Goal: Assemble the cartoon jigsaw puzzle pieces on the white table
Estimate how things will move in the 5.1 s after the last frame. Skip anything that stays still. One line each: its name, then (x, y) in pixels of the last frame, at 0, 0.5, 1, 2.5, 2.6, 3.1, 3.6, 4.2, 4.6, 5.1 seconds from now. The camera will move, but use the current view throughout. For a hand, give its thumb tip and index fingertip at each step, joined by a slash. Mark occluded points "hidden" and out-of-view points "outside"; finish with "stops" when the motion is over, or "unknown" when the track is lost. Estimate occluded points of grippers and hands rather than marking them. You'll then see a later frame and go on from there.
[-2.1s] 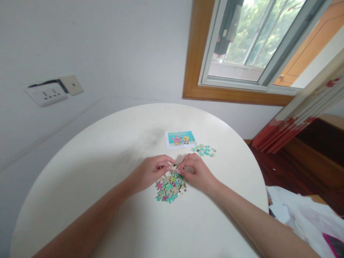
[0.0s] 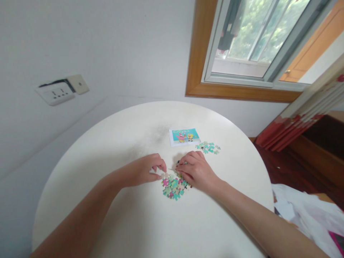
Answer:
pale jigsaw piece: (171, 172) (171, 171) (171, 172) (214, 150) (213, 150) hidden hidden hidden hidden hidden
left hand: (158, 176)/(164, 173) (160, 175)/(164, 171) (163, 175)/(168, 169) (163, 173)/(168, 167) (163, 173)/(168, 168) (163, 173)/(168, 168) (164, 171)/(168, 167) (175, 164)/(181, 160) (175, 165)/(179, 162) (174, 165)/(178, 162)
right hand: (180, 172)/(176, 172) (179, 170)/(175, 169) (175, 181)/(169, 177) (214, 151)/(212, 151) (215, 152)/(212, 152) (203, 157)/(199, 155) (190, 166)/(187, 166) (194, 162)/(192, 165) (189, 165)/(185, 160) (187, 163)/(184, 163)

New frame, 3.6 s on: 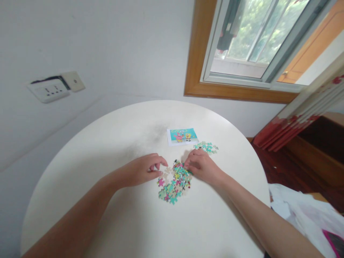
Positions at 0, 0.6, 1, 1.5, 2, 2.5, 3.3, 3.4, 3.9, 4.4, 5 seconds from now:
pale green jigsaw piece: hidden (181, 163) (180, 162) (180, 163) (208, 145) hidden hidden hidden hidden hidden hidden
teal jigsaw piece: hidden hidden hidden hidden hidden hidden hidden hidden (180, 168) (180, 166) (203, 144)
left hand: (161, 172)/(165, 167) (173, 164)/(178, 160) (172, 165)/(177, 162) (171, 165)/(176, 162) (171, 165)/(176, 162) (172, 165)/(175, 162) (175, 169)/(176, 163) (174, 168)/(176, 163) (171, 167)/(175, 162) (172, 167)/(176, 163) (173, 169)/(176, 165)
right hand: (187, 166)/(185, 166) (192, 162)/(189, 165) (187, 165)/(183, 160) (185, 163)/(182, 163) (208, 145)/(207, 147) (203, 149)/(200, 150) (186, 171)/(179, 170) (184, 172)/(177, 169) (182, 173)/(181, 169) (185, 170)/(182, 170) (210, 145)/(206, 145)

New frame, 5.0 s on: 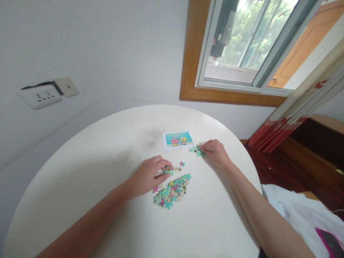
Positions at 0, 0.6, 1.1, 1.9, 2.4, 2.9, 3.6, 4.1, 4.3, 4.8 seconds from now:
teal jigsaw piece: hidden (170, 173) (170, 172) (171, 172) (206, 146) hidden hidden hidden hidden hidden
left hand: (168, 174)/(171, 169) (165, 169)/(171, 168) (164, 170)/(170, 167) (163, 170)/(169, 167) (164, 170)/(170, 167) (163, 168)/(169, 167) (164, 173)/(170, 166) (162, 171)/(169, 166) (158, 170)/(166, 165) (159, 171)/(162, 169)
right hand: (206, 149)/(201, 149) (199, 155)/(191, 154) (172, 177)/(172, 171) (175, 177)/(172, 174) (206, 146)/(205, 147) (192, 158)/(187, 158) (189, 166)/(182, 163) (190, 163)/(182, 161) (191, 164)/(182, 164) (170, 172)/(166, 170)

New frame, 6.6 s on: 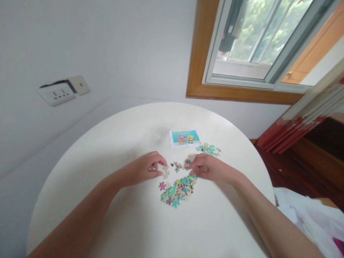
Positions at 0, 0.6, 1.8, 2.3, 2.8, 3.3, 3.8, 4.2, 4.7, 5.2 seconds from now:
beige-backed jigsaw piece: (166, 168) (167, 168) (181, 156) (208, 147) hidden hidden hidden hidden hidden hidden
jigsaw piece with black patch: (173, 164) (173, 164) (173, 164) (173, 164) (173, 164) (173, 164) (174, 167) (206, 144) (203, 150) hidden
left hand: (161, 172)/(164, 167) (163, 170)/(167, 165) (156, 169)/(157, 169) (157, 169)/(158, 169) (162, 166)/(165, 165) (166, 167)/(168, 164) (168, 167)/(170, 166) (168, 167)/(170, 165) (168, 167)/(170, 164) (185, 204)/(188, 177)
right hand: (196, 172)/(188, 172) (196, 172)/(189, 175) (185, 157)/(183, 157) (212, 147)/(209, 149) (183, 167)/(177, 163) (175, 166)/(176, 163) (177, 167)/(175, 166) (207, 145)/(206, 145) (209, 146)/(203, 145) (200, 180)/(192, 174)

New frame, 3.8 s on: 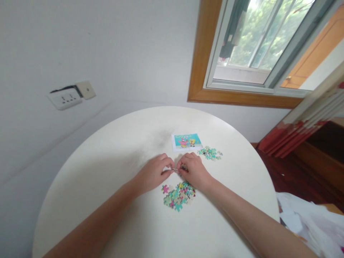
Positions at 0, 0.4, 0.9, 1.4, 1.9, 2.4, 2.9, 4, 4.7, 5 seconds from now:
jigsaw piece with black patch: (176, 170) (207, 148) (205, 153) hidden hidden hidden hidden hidden hidden hidden
multicolored jigsaw piece: hidden hidden hidden hidden hidden (190, 172) (189, 166) (214, 148) (212, 148) hidden
left hand: (170, 170)/(173, 169) (170, 170)/(172, 168) (171, 170)/(172, 168) (188, 207)/(190, 181) (179, 175)/(180, 171) (175, 168)/(179, 168) stops
right hand: (179, 170)/(177, 170) (209, 148)/(208, 149) (210, 149)/(205, 149) (202, 184)/(194, 178) (195, 169)/(191, 168) (195, 174)/(191, 172) (195, 165)/(191, 168) (215, 148)/(214, 149) (217, 150)/(211, 149) (210, 153)/(204, 152)

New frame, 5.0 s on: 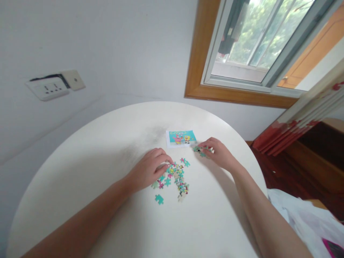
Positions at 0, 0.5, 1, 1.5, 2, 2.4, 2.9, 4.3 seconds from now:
left hand: (167, 165)/(172, 164) (167, 166)/(172, 166) (170, 175)/(175, 173) (170, 174)/(174, 174) (164, 170)/(170, 170) (152, 177)/(161, 172) (152, 178)/(161, 172) (155, 176)/(163, 170)
right hand: (205, 150)/(198, 149) (187, 175)/(181, 174) (189, 173)/(185, 174) (190, 170)/(184, 171) (181, 177)/(175, 175) (180, 176)/(173, 174) (185, 172)/(178, 173) (190, 186)/(185, 186)

